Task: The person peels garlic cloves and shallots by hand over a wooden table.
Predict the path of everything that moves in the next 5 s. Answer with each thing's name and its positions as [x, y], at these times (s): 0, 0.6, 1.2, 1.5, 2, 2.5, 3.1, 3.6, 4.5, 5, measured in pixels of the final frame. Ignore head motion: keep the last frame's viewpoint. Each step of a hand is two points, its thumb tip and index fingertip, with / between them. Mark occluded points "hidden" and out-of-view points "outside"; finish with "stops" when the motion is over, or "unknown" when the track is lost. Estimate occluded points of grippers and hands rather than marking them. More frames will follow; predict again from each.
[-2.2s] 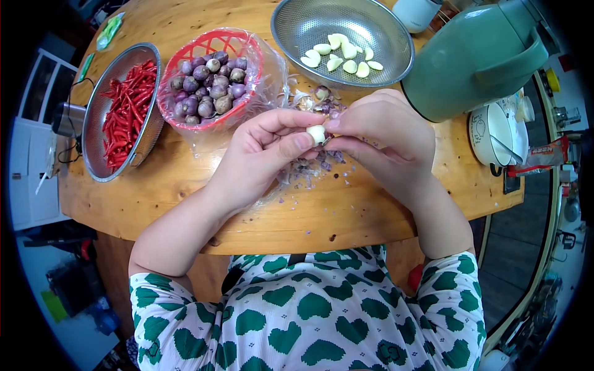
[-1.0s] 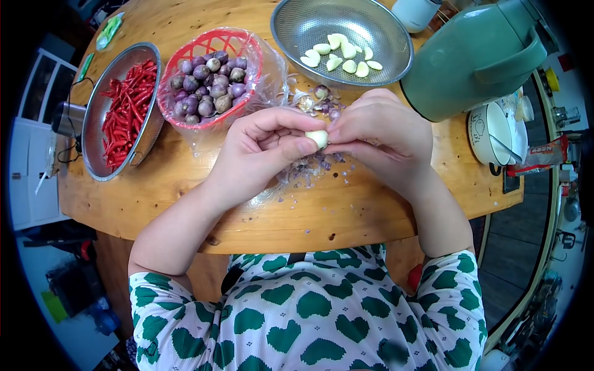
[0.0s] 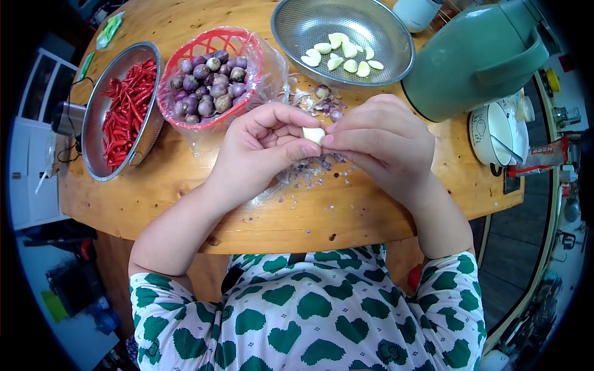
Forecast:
left hand: [312, 148]/[314, 123] [309, 149]/[317, 123] [308, 144]/[318, 112] [309, 148]/[319, 118] [313, 151]/[320, 122] [313, 152]/[327, 119] [312, 145]/[323, 114] [312, 147]/[322, 116] [311, 144]/[318, 110] [310, 150]/[315, 114]
right hand: [333, 149]/[335, 141] [335, 151]/[337, 144] [332, 143]/[337, 129] [335, 146]/[336, 136] [334, 149]/[338, 139] [336, 146]/[336, 137] [331, 149]/[334, 137] [333, 145]/[335, 137] [329, 149]/[334, 139] [335, 154]/[335, 146]

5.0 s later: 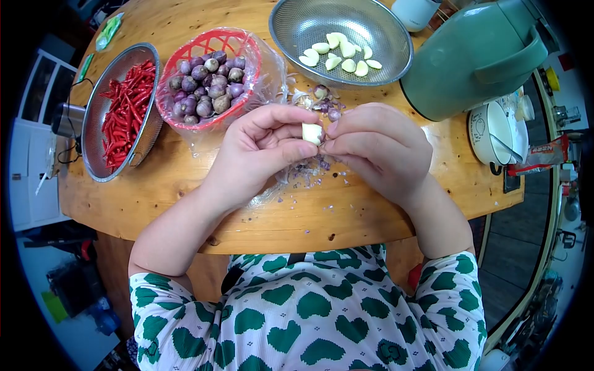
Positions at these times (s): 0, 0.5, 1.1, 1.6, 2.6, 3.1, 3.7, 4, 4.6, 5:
pale peeled garlic clove: [313, 134] [314, 138] [313, 139] [308, 116] [311, 127] [305, 113] [314, 127] [314, 130] stops
left hand: [307, 150]/[312, 114] [308, 151]/[311, 119] [308, 152]/[316, 122] [296, 128]/[303, 90] [303, 142]/[310, 107] [294, 126]/[301, 95] [303, 140]/[310, 108] [304, 143]/[313, 111] [302, 144]/[312, 112] [303, 149]/[313, 116]
right hand: [332, 154]/[332, 146] [333, 155]/[334, 146] [331, 153]/[329, 137] [328, 149]/[331, 138] [331, 146]/[338, 132] [323, 154]/[326, 148] [331, 139]/[332, 129] [332, 144]/[334, 136] stops

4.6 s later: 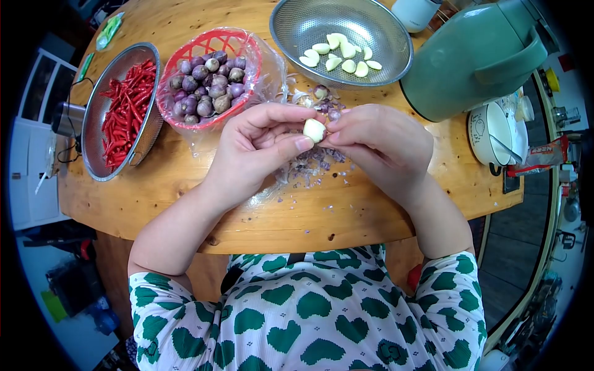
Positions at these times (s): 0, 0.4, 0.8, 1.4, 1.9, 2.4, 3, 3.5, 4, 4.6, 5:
pale peeled garlic clove: [315, 131] [315, 133] [315, 136] [302, 116] [314, 133] [314, 136] [313, 133] [302, 122] [312, 133] [313, 136] [295, 120]
left hand: [302, 144]/[312, 113] [303, 149]/[314, 116] [305, 150]/[317, 118] [291, 125]/[299, 97] [302, 144]/[311, 123] [302, 150]/[311, 126] [301, 145]/[306, 121] [293, 123]/[299, 111] [304, 141]/[306, 125] [303, 145]/[303, 124] [284, 117]/[288, 105]
right hand: [333, 144]/[333, 135] [332, 147]/[335, 138] [332, 147]/[333, 137] [326, 153]/[329, 142] [331, 145]/[333, 135] [334, 146]/[333, 138] [333, 147]/[336, 138] [335, 151]/[332, 139] [332, 149]/[334, 139] [335, 163]/[340, 159] [339, 133]/[338, 128]

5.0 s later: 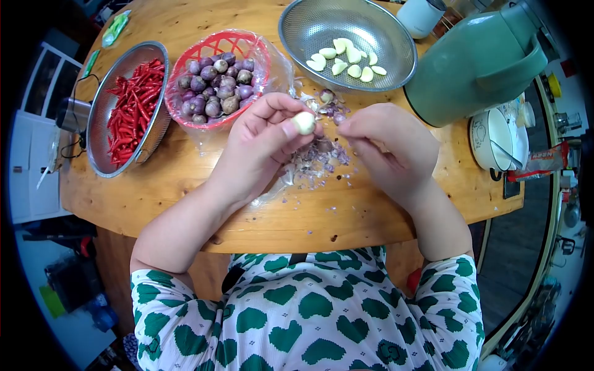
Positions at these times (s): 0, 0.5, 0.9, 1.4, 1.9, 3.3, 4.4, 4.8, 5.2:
pale peeled garlic clove: [303, 122] [315, 118] [336, 138] [305, 190] [351, 81] hidden hidden hidden hidden
purple-skinned garlic bulb: hidden [352, 136] [352, 136] [352, 136] [352, 136] [352, 138] [331, 151] [333, 152] [335, 155]
left hand: [293, 119]/[297, 108] [296, 123]/[305, 96] [324, 149]/[325, 122] [309, 203]/[266, 155] [271, 188]/[260, 159] [302, 152]/[310, 139] [327, 171]/[327, 139] [327, 171]/[329, 140] [326, 171]/[338, 141]
right hand: [346, 136]/[345, 132] [358, 128]/[347, 114] [366, 149]/[365, 137] [330, 142]/[319, 124] [358, 109]/[362, 69] [354, 149]/[357, 132] [345, 161]/[346, 148] [346, 162]/[351, 150] [350, 162]/[354, 152]

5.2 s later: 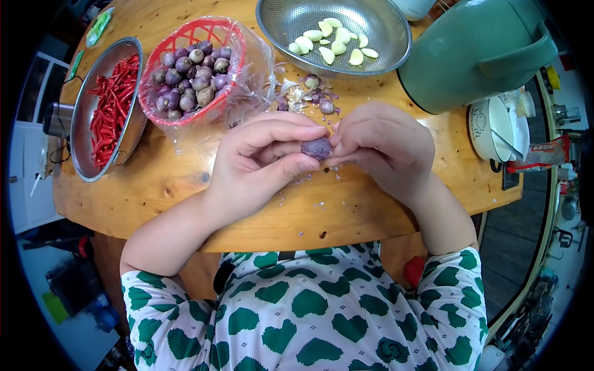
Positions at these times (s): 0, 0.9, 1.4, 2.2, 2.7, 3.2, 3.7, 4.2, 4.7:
purple-skinned garlic bulb: [316, 148] [296, 111] [313, 132] [317, 139] [306, 124] [312, 134] [311, 135] [301, 111] [312, 134]
left hand: [307, 168]/[319, 133] [276, 112]/[288, 88] [305, 147]/[317, 111] [311, 153]/[329, 120] [300, 132]/[312, 101] [308, 152]/[321, 114] [307, 152]/[319, 117] [287, 119]/[299, 87] [304, 149]/[303, 113]
right hand: [334, 156]/[338, 145] [335, 142]/[331, 130] [336, 141]/[337, 129] [340, 143]/[338, 134] [336, 138]/[341, 126] [336, 141]/[336, 133] [334, 141]/[334, 134] [325, 148]/[326, 139] [328, 144]/[331, 127]

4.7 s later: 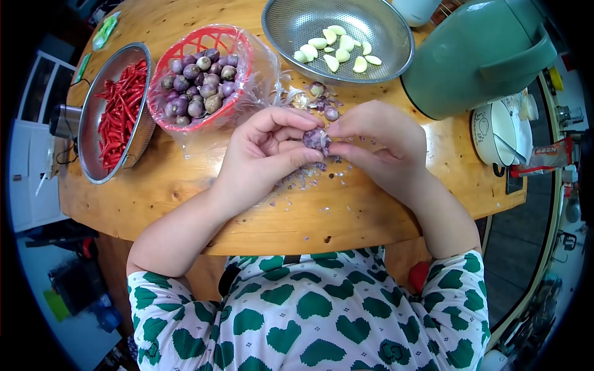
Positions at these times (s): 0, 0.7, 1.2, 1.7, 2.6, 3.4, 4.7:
purple-skinned garlic bulb: [316, 141] [318, 144] [317, 144] [306, 134] [317, 142] stops
left hand: [309, 156]/[309, 121] [312, 160]/[313, 130] [311, 160]/[312, 133] [306, 152]/[295, 119] [313, 164]/[315, 128] [313, 161]/[320, 128] [303, 141]/[318, 129]
right hand: [333, 151]/[335, 135] [336, 155]/[340, 147] [339, 150]/[339, 137] [334, 151]/[337, 134] [338, 155]/[340, 146] [337, 157]/[340, 148] [331, 162]/[333, 150]

